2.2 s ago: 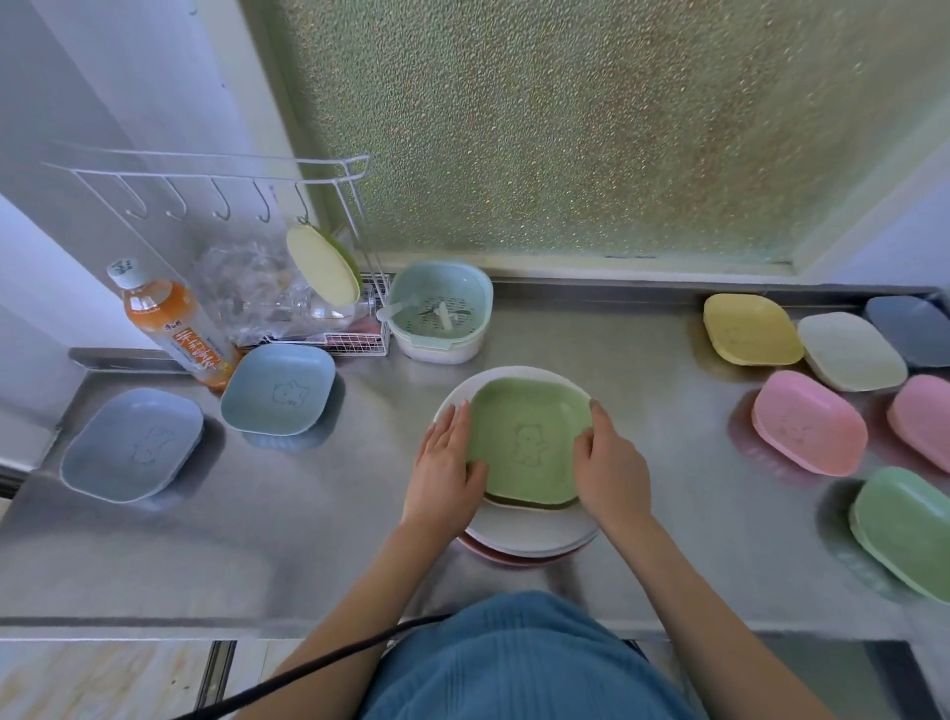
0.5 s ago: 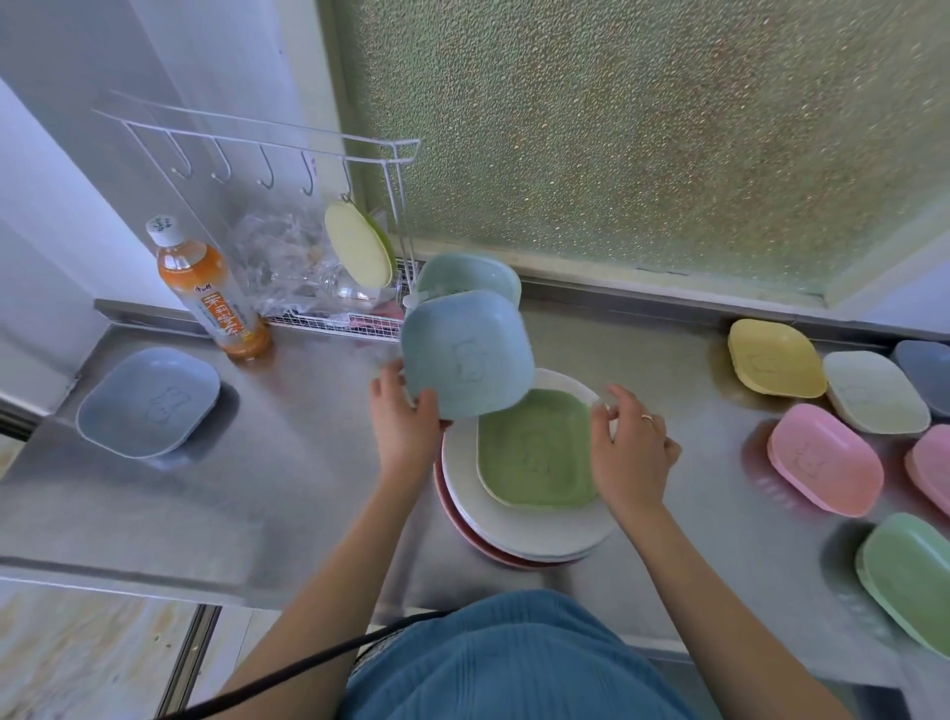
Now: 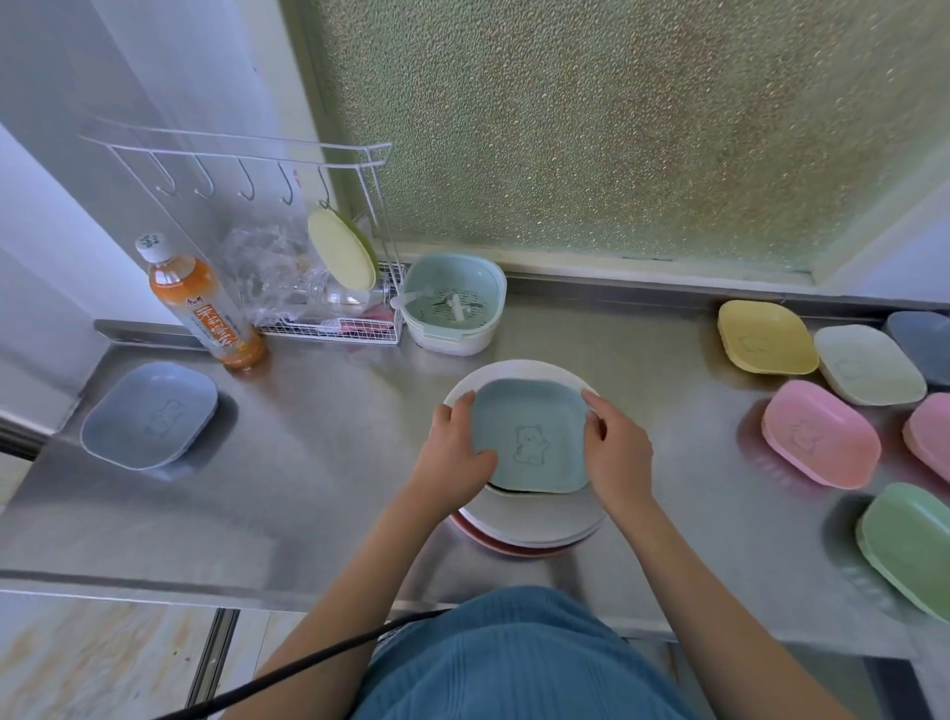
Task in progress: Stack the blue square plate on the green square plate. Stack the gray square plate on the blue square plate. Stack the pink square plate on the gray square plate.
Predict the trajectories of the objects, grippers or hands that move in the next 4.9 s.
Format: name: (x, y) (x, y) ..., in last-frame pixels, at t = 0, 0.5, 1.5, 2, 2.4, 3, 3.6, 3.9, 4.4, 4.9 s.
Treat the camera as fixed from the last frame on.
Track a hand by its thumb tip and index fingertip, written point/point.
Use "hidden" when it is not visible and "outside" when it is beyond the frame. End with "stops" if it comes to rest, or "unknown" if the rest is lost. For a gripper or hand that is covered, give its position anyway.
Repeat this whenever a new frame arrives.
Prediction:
gray square plate: (150, 416) (150, 416) (150, 416) (156, 423) (246, 440) (482, 391) (537, 434) (534, 436) (621, 438) (709, 446)
stack of round plates: (525, 468) (525, 468) (525, 468) (525, 468) (525, 468) (525, 468) (525, 468) (534, 458) (619, 460) (723, 468)
left hand: (485, 447)/(473, 391) (474, 447)/(465, 396) (255, 435)/(253, 410) (193, 459)/(209, 481) (262, 486)/(256, 506) (420, 387)/(427, 358) (471, 409)/(466, 379) (442, 411)/(455, 406) (528, 411)/(543, 413) (623, 429)/(621, 419)
right hand: (594, 412)/(587, 391) (589, 412)/(578, 387) (398, 401)/(375, 372) (255, 424)/(254, 408) (323, 424)/(318, 411) (545, 402)/(540, 372) (593, 432)/(610, 388) (610, 458)/(619, 425) (702, 468)/(713, 437) (810, 470)/(808, 442)

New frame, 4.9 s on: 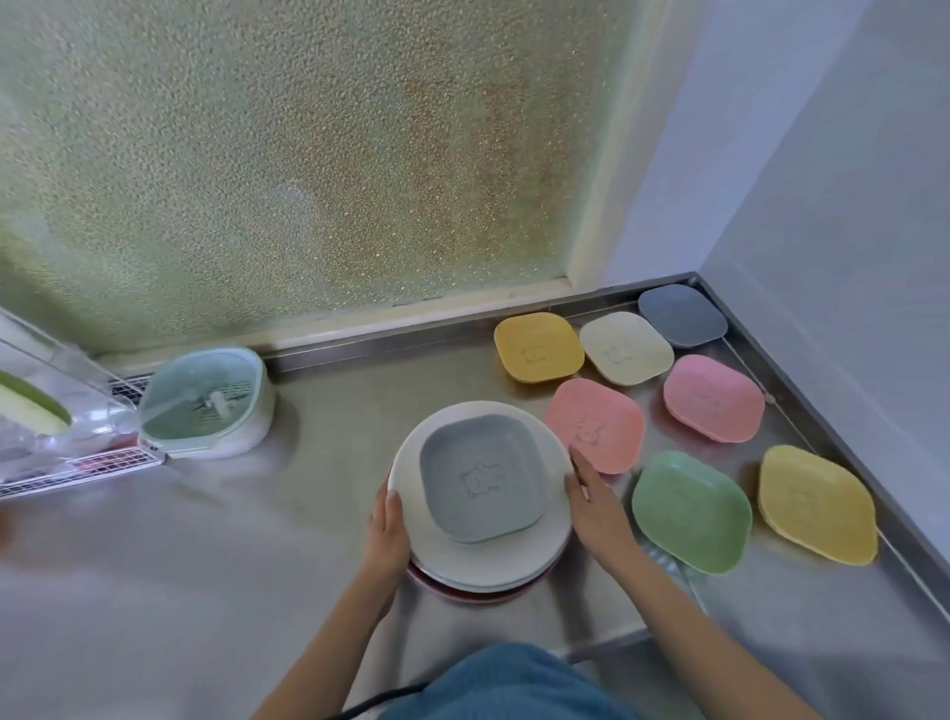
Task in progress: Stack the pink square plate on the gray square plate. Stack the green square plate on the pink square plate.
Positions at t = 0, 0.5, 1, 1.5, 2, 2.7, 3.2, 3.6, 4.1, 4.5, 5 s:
pink square plate: (595, 425) (595, 425) (605, 413) (506, 454) (492, 469) (491, 469) (488, 471) (488, 471) hidden hidden hidden
green square plate: (692, 511) (692, 511) (692, 511) (692, 511) (692, 511) (690, 504) (585, 427) (501, 455) (488, 470) stops
left hand: (393, 489)/(402, 474) (406, 487)/(419, 480) (416, 490)/(418, 480) (423, 451)/(410, 431) (436, 483)/(424, 432) (436, 484)/(422, 435) (435, 483)/(422, 436) (435, 463)/(431, 433) (437, 461)/(418, 430) (433, 472)/(413, 436) (402, 465)/(393, 450)
right hand: (567, 473)/(568, 443) (610, 470)/(595, 459) (625, 451)/(608, 447) (561, 511)/(544, 495) (536, 518)/(520, 511) (653, 543)/(652, 513) (592, 493)/(566, 467) (522, 516)/(482, 500) (529, 442)/(540, 399) (536, 452)/(544, 415) (574, 386)/(574, 360)

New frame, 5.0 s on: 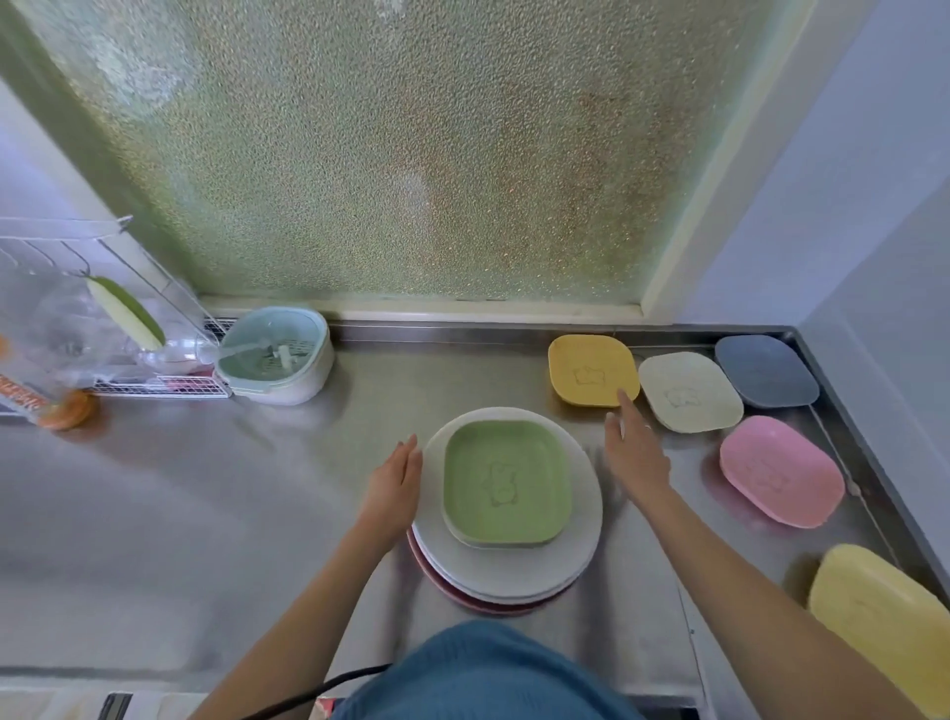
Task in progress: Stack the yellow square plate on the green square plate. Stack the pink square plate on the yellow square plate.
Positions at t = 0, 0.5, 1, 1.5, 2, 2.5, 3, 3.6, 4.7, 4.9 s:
yellow square plate: (592, 370) (588, 369) (574, 371) (502, 454) (502, 471) (502, 477) (557, 458) (586, 493) stops
pink square plate: (781, 471) (781, 471) (781, 471) (781, 471) (781, 471) (781, 471) (781, 471) (776, 463) (609, 438) (612, 442)
stack of round plates: (505, 511) (505, 511) (505, 511) (505, 511) (505, 511) (505, 511) (548, 490) (599, 478) stops
left hand: (417, 450)/(414, 435) (425, 451)/(433, 454) (420, 454)/(420, 449) (428, 427)/(446, 428) (443, 449)/(443, 413) (426, 457)/(415, 433) (482, 443)/(464, 420) (533, 448)/(531, 409) (528, 412)/(519, 388) (547, 421)/(534, 389)
right hand: (610, 414)/(617, 388) (589, 417)/(582, 403) (566, 397)/(558, 399) (490, 522)/(477, 510) (538, 464)/(559, 422) (561, 478)/(600, 454) (617, 459)/(642, 443) (742, 498)/(751, 485) (651, 498)/(626, 489) (626, 499)/(612, 489)

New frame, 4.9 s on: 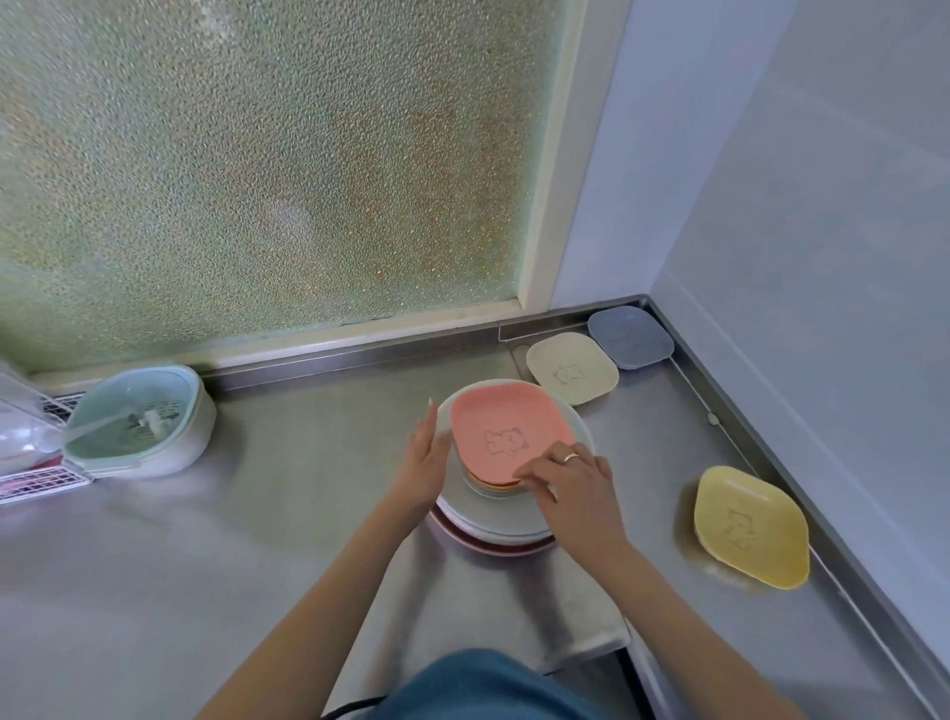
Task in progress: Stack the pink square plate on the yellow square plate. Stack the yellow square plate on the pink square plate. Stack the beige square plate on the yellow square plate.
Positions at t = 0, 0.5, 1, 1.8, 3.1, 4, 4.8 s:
yellow square plate: (751, 526) (751, 526) (751, 526) (624, 439) (513, 436) (511, 437) hidden
beige square plate: (572, 368) (572, 368) (572, 368) (572, 368) (572, 368) (573, 368) (515, 424)
left hand: (446, 427)/(431, 398) (462, 437)/(444, 401) (469, 442)/(448, 404) (467, 445)/(451, 405) (465, 440)/(455, 401) (463, 399)/(470, 394) (444, 398)/(473, 412)
right hand: (529, 482)/(516, 476) (550, 440)/(558, 395) (630, 468)/(655, 442) (648, 494)/(640, 494) (578, 433)/(581, 413) (583, 407)/(582, 401) (500, 473)/(503, 472)

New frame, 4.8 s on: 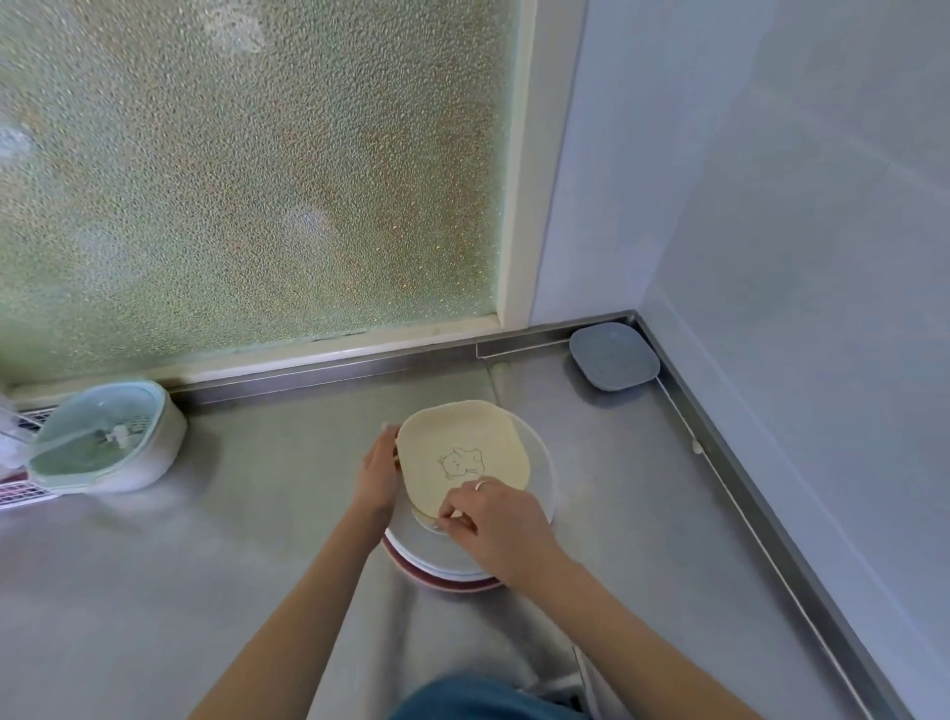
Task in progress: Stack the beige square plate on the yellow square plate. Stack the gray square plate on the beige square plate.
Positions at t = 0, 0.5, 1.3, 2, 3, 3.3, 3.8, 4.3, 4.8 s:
gray square plate: (615, 356) (615, 356) (611, 368) (492, 393) (467, 456) (467, 458) (467, 459) (482, 459) (488, 460)
left hand: (394, 425)/(424, 441) (409, 431)/(429, 422) (408, 426)/(418, 446) (411, 432)/(424, 422) (406, 440)/(424, 428) (408, 427)/(412, 412) (405, 431)/(415, 410) (421, 428)/(428, 410) (394, 489)/(377, 460)
right hand: (436, 511)/(445, 507) (506, 447)/(505, 406) (588, 407)/(591, 397) (533, 444)/(527, 441) (504, 504)/(501, 505) (500, 453)/(501, 422) (500, 441)/(511, 402) (521, 438)/(526, 403) (538, 455)/(533, 454)

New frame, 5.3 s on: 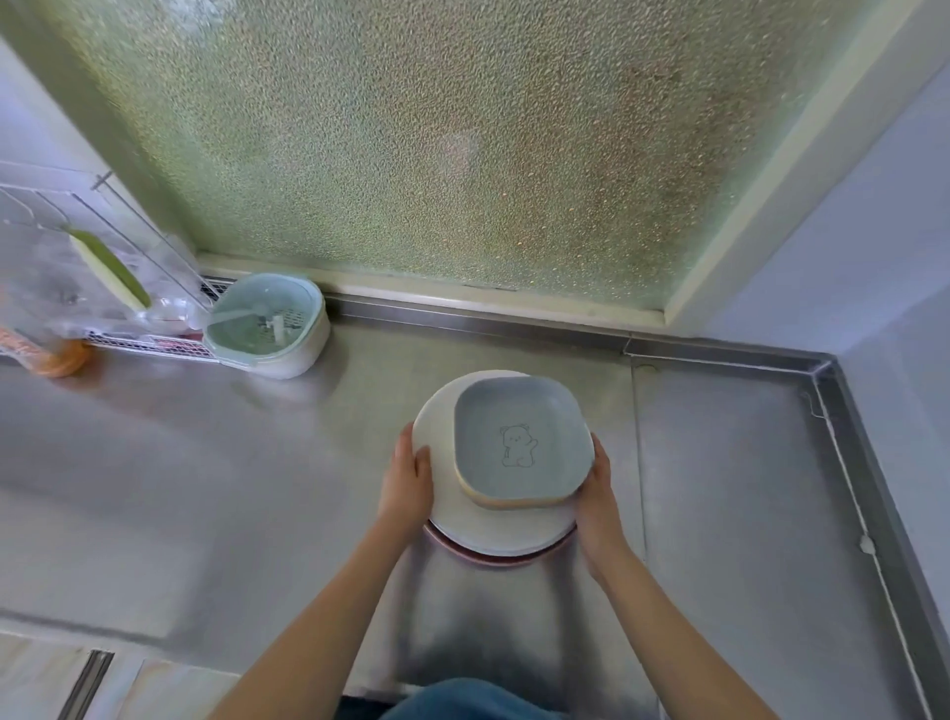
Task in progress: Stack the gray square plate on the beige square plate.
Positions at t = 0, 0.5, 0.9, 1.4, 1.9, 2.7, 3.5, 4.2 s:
gray square plate: (521, 438) (413, 358) (398, 350) (398, 346) (392, 343) (381, 345) (389, 350) (382, 345)
stack of round plates: (497, 469) (400, 387) (381, 376) (376, 371) (363, 368) (363, 368) (371, 373) (360, 374)
left hand: (421, 450)/(417, 422) (329, 362)/(330, 344) (312, 353)/(317, 340) (304, 359)/(310, 344) (285, 341)/(291, 326) (309, 322)/(326, 308) (309, 390)/(294, 352) (316, 328)/(319, 311)
right hand: (567, 449)/(571, 427) (457, 376)/(476, 357) (440, 370)/(457, 347) (447, 378)/(459, 353) (464, 345)/(480, 322) (434, 333)/(436, 314) (449, 389)/(465, 364) (425, 338)/(439, 313)

